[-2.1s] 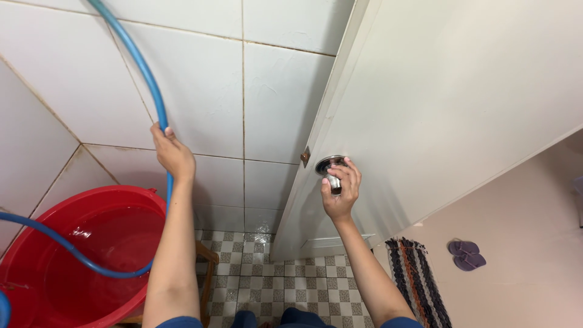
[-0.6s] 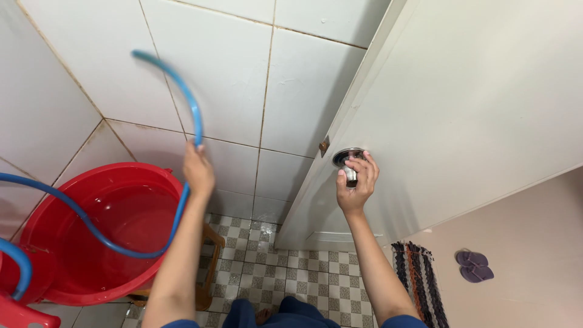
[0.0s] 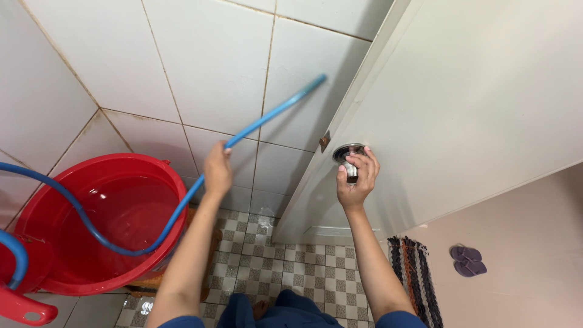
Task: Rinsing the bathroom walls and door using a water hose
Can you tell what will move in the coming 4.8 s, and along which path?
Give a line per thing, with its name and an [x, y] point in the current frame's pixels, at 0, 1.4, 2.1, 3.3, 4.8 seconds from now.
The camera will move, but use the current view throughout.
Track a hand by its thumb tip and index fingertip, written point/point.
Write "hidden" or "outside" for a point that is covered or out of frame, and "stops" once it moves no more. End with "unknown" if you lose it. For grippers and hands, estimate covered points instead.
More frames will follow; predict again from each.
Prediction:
blue water hose: [123, 251] [115, 257] [110, 249] [127, 233] [126, 212]
left hand: [229, 148]/[228, 144] [187, 159]/[190, 157] [129, 174]/[132, 172] [240, 144]/[238, 136] [247, 64]/[241, 51]

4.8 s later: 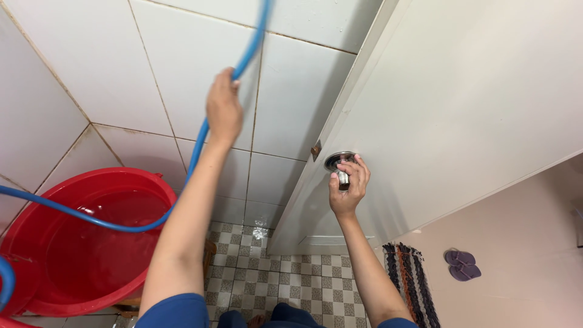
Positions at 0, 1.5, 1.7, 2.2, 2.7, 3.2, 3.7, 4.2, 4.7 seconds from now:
blue water hose: [118, 228] [110, 251] [112, 250] [115, 259] [105, 258] [108, 273] [108, 278] [107, 272] [114, 257]
left hand: [236, 80]/[231, 68] [218, 118]/[215, 111] [250, 135]/[248, 127] [183, 128]/[184, 122] [160, 147]/[155, 143] [237, 169]/[234, 162] [180, 167]/[181, 164] [150, 171]/[148, 170] [232, 146]/[228, 137]

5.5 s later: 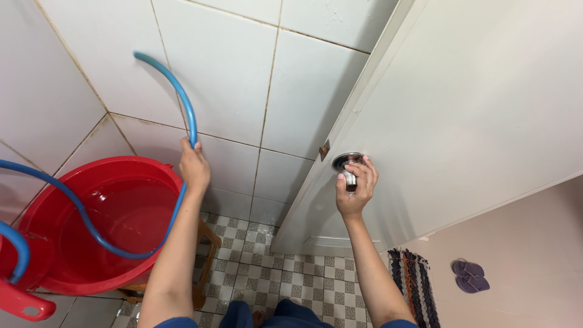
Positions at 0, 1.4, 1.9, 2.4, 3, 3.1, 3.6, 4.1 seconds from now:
blue water hose: [120, 253] [110, 250] [110, 245] [88, 211] [121, 199] [126, 198] [116, 188] [115, 182]
left hand: [198, 144]/[193, 140] [172, 149]/[169, 146] [175, 135]/[171, 130] [120, 46]/[127, 63] [298, 21]/[276, 26] [317, 44]/[295, 43] outside outside

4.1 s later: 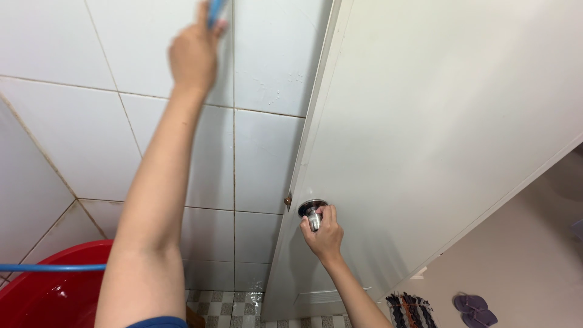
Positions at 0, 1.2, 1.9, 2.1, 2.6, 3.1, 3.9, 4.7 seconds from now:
blue water hose: [82, 268] [81, 284] [83, 294] [86, 277] [81, 292] [81, 309] [83, 326] outside
left hand: [221, 26]/[207, 4] [241, 89]/[236, 72] [192, 78]/[183, 70] [234, 76]/[228, 65] [209, 98]/[203, 92] [197, 132]/[191, 127] [180, 157]/[176, 154] [193, 173]/[187, 168]

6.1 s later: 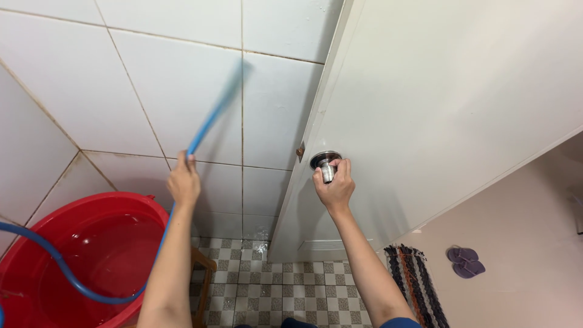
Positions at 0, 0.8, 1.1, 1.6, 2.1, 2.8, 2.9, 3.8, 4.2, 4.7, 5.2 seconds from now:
blue water hose: [102, 299] [98, 302] [95, 307] [84, 325] [87, 318] [93, 308] [96, 304] [102, 260] [112, 267] [100, 268] [93, 266]
left hand: [193, 158]/[190, 156] [220, 179]/[217, 174] [195, 176]/[191, 172] [195, 193]/[191, 190] [191, 206]/[186, 204] [149, 236]/[139, 232] [161, 235]/[149, 230] outside outside outside outside
right hand: [317, 170]/[331, 168] [316, 168]/[331, 166] [316, 168]/[331, 166] [317, 168]/[331, 166] [320, 168]/[333, 164] [170, 226]/[167, 215] [148, 221]/[148, 218] outside [6, 173]/[7, 169] outside outside

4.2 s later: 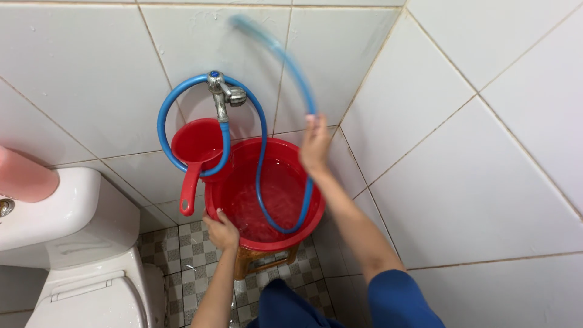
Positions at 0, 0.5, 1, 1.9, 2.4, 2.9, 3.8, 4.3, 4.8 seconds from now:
blue water hose: [269, 220] [266, 212] [266, 210] [255, 210] [246, 211] [260, 213] [222, 210] [234, 214] [228, 220]
right hand: [309, 120]/[311, 117] [315, 108]/[318, 105] [296, 71]/[298, 69] [193, 41]/[198, 37] outside [179, 6]/[190, 5] outside outside [227, 32]/[228, 35]

